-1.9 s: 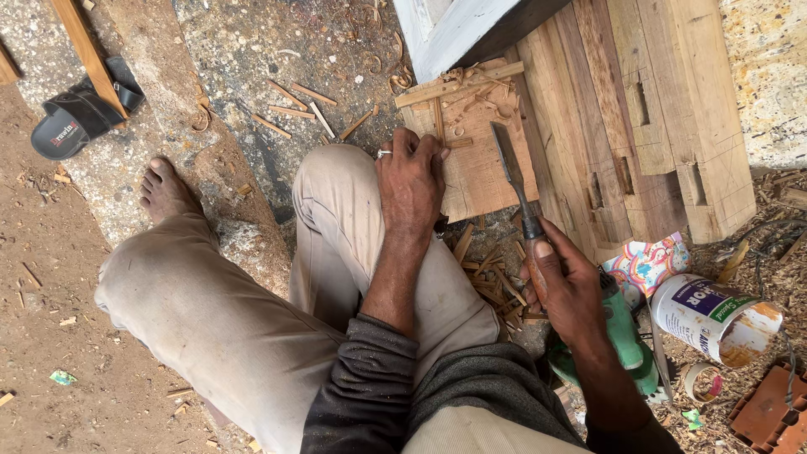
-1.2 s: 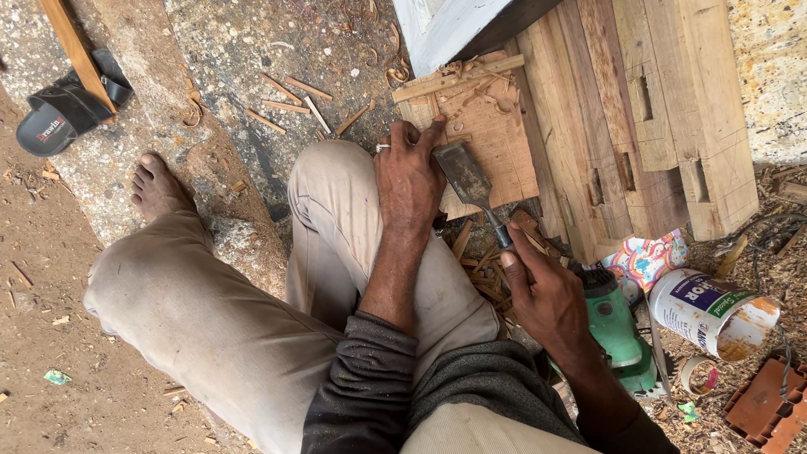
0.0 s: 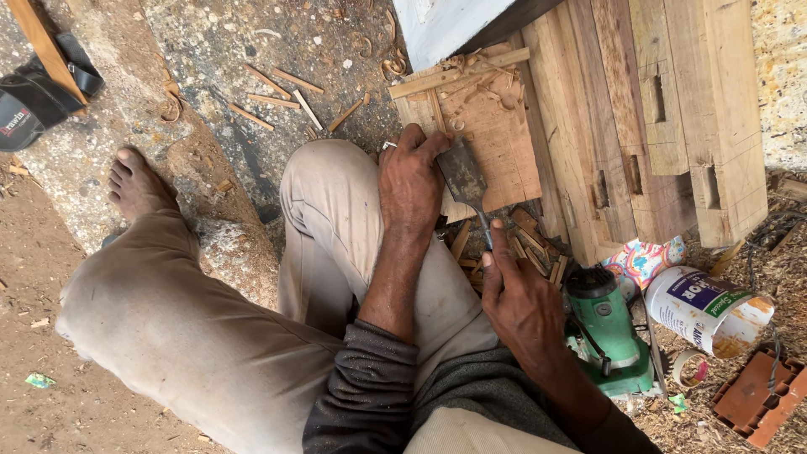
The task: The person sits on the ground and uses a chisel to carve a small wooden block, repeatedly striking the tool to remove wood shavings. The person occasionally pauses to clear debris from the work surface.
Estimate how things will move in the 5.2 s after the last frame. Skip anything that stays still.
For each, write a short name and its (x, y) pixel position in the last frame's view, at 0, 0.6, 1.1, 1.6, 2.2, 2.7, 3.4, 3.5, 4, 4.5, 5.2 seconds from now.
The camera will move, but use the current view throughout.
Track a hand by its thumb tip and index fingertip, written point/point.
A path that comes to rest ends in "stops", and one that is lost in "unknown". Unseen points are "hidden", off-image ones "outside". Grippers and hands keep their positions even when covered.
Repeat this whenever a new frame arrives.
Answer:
wide wood chisel: (480, 212) (467, 176) (528, 177) (526, 220) (498, 222) (500, 218) (479, 206) (481, 204) (463, 170) (538, 200) (509, 226)
small wooden peg: (438, 112) (441, 118) (443, 125) (441, 126) (438, 114) (442, 115) (448, 131) (449, 128) (445, 128) (435, 125) (436, 122)
left hand: (430, 155)/(447, 141) (432, 157)/(445, 139) (451, 154)/(429, 111) (454, 158)/(441, 154) (428, 160)/(444, 124) (434, 164)/(446, 124) (445, 152)/(454, 142) (437, 159)/(454, 135) (437, 164)/(454, 134) (449, 158)/(441, 153) (449, 159)/(441, 128)
right hand: (488, 262)/(499, 222) (473, 220)/(487, 180) (555, 206)/(522, 189) (545, 257)/(534, 230) (514, 266)/(521, 229) (517, 262)/(524, 226) (486, 253)/(499, 210) (484, 250)/(495, 210) (467, 211)/(480, 171) (561, 228)/(545, 199) (524, 272)/(531, 232)

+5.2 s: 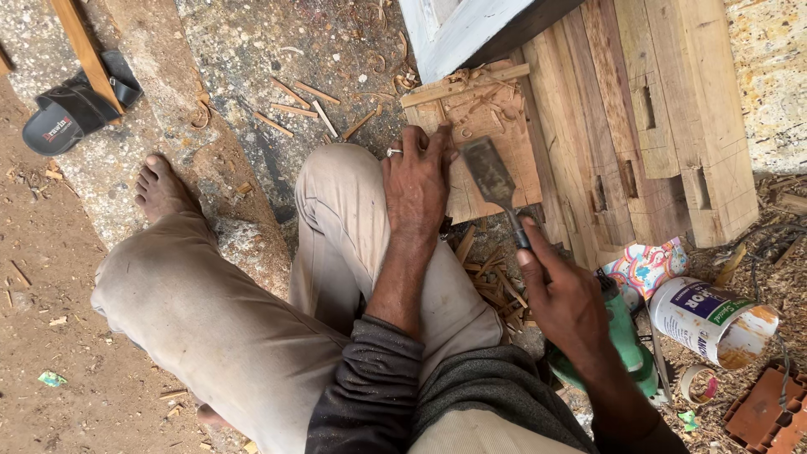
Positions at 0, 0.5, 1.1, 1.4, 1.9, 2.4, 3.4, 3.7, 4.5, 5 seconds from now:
wide wood chisel: (511, 214) (492, 207) (468, 161) (509, 158) (508, 207) (482, 198) (557, 193) (612, 229) (616, 245) (616, 245)
small wooden peg: (443, 116) (447, 113) (452, 123) (446, 115) (443, 112) (444, 113) hidden hidden (270, 160) (270, 160)
left hand: (455, 151)/(447, 121) (434, 159)/(450, 120) (444, 152)/(455, 120) (451, 146)/(446, 136) (443, 149)/(439, 113) (432, 156)/(448, 127) (401, 131)/(411, 117) (361, 111)/(338, 97) (489, 252)/(518, 242) (505, 284)/(529, 269)
right hand: (524, 259)/(532, 221) (502, 247)/(508, 214) (476, 204)/(487, 167) (532, 181)/(513, 159) (524, 250)/(528, 215) (484, 232)/(494, 194) (579, 218)/(541, 209) (630, 259)/(591, 241) (629, 278)/(595, 255) (630, 279)/(598, 255)

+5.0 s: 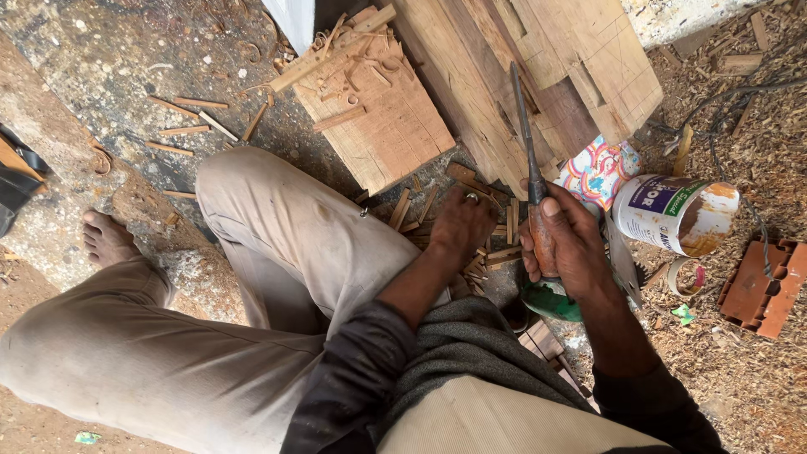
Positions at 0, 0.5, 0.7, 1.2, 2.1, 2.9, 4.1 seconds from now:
wide wood chisel: (532, 170) (536, 166) (527, 161) (507, 162) (500, 151) (500, 162) (459, 160)
small wooden peg: hidden (480, 220) (448, 188) (313, 114) (282, 123) (286, 121) (325, 95)
left hand: (461, 240)/(483, 217) (459, 212)/(477, 211) (416, 179)/(435, 170) (289, 99)/(298, 70) (251, 93)/(238, 111) (261, 114)/(274, 111) (350, 130)/(341, 107)
right hand: (550, 201)/(522, 185) (553, 195)/(526, 181) (543, 192)/(517, 179) (525, 186)/(504, 176) (518, 178)/(496, 172) (516, 187)/(498, 177) (483, 201)/(471, 181)

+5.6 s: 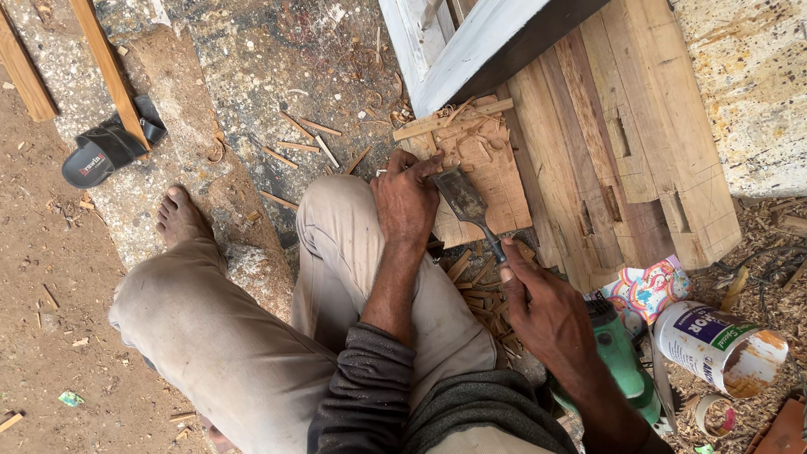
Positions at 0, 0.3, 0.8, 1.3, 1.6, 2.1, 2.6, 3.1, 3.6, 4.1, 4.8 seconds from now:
wide wood chisel: (485, 230) (479, 232) (465, 220) (448, 197) (466, 200) (525, 233) (510, 232) (501, 235) (505, 234) (491, 237) (473, 229)
small wooden peg: (435, 148) (434, 151) (431, 147) (428, 158) (427, 165) (435, 158) (432, 160) (437, 165) (438, 161) (437, 153) (431, 150)
left hand: (426, 181)/(438, 157) (432, 172)/(439, 173) (431, 175)/(438, 173) (422, 187)/(434, 173) (433, 185)/(420, 150) (448, 179)/(438, 174) (450, 183)/(436, 176) (442, 186)/(442, 184) (447, 185)/(438, 183) (429, 186)/(438, 157) (429, 180)/(443, 170)
right hand: (502, 272)/(507, 236) (492, 279)/(500, 242) (472, 266)/(483, 230) (457, 243)/(471, 212) (482, 232)/(482, 208) (542, 264)/(528, 249) (523, 277)/(525, 246) (517, 279)/(527, 246) (521, 280)/(531, 249) (508, 284)/(517, 251) (482, 275)/(492, 239)

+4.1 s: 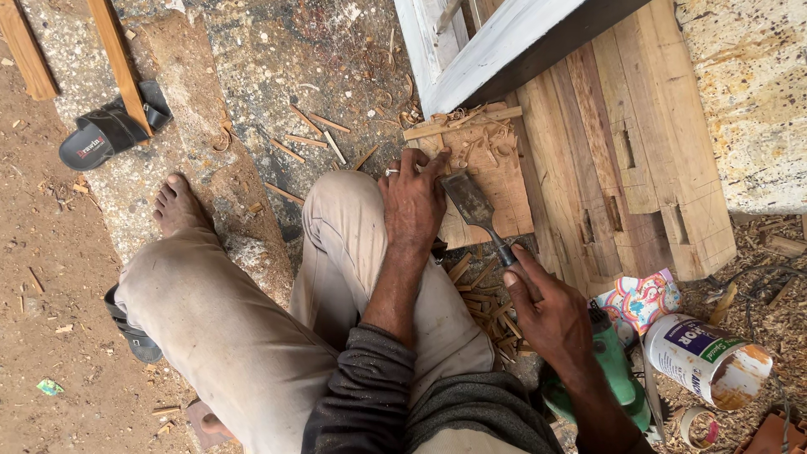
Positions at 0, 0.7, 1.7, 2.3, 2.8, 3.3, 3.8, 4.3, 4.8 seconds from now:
wide wood chisel: (493, 233) (475, 225) (471, 213) (462, 204) (465, 200) (516, 245) (507, 244) (500, 238) (513, 236)
small wooden peg: (444, 148) (439, 144) (439, 141) (436, 136) (442, 126) (442, 153) (442, 155) (435, 152) (437, 147)
left hand: (434, 180)/(445, 151) (434, 173)/(450, 165) (432, 177)/(450, 161) (433, 175)/(445, 158) (434, 179)/(436, 139) (446, 172)/(439, 163) (450, 177)/(441, 171) (448, 175)/(443, 160) (440, 158)/(430, 153)
right hand: (508, 280)/(518, 248) (482, 270)/(494, 235) (475, 256)/(488, 220) (461, 247)/(479, 213) (472, 235)/(479, 205) (524, 278)/(522, 247) (513, 282)/(518, 251) (508, 282)/(516, 251) (519, 281)/(529, 251)

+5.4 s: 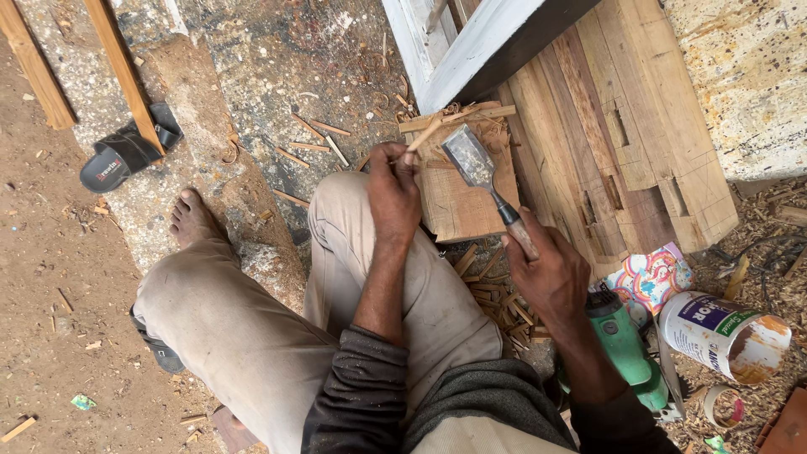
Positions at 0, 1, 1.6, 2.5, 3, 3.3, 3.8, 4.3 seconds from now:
wide wood chisel: (494, 197) (456, 189) (553, 199) (524, 223) (538, 188) (529, 198) (505, 231) (505, 225)
small wooden peg: (424, 136) (343, 119) (436, 137) (442, 147) (439, 151) (441, 145) (441, 156) (451, 145)
flat thin wooden strip: (438, 164) (384, 161) (458, 169) (461, 170) (461, 170) (461, 170) hidden hidden
left hand: (406, 152)/(404, 149) (335, 146)/(332, 144) (424, 158)/(416, 158) (460, 177)/(451, 155) (456, 174)/(449, 157) (454, 177)/(448, 157) (447, 178)/(439, 156) (447, 178)/(450, 155)
right hand: (507, 239)/(525, 209) (472, 226)/(473, 200) (555, 250)/(576, 224) (503, 267)/(538, 243) (527, 230)/(548, 209) (518, 241)/(547, 219) (511, 284)/(530, 249) (516, 276)/(532, 240)

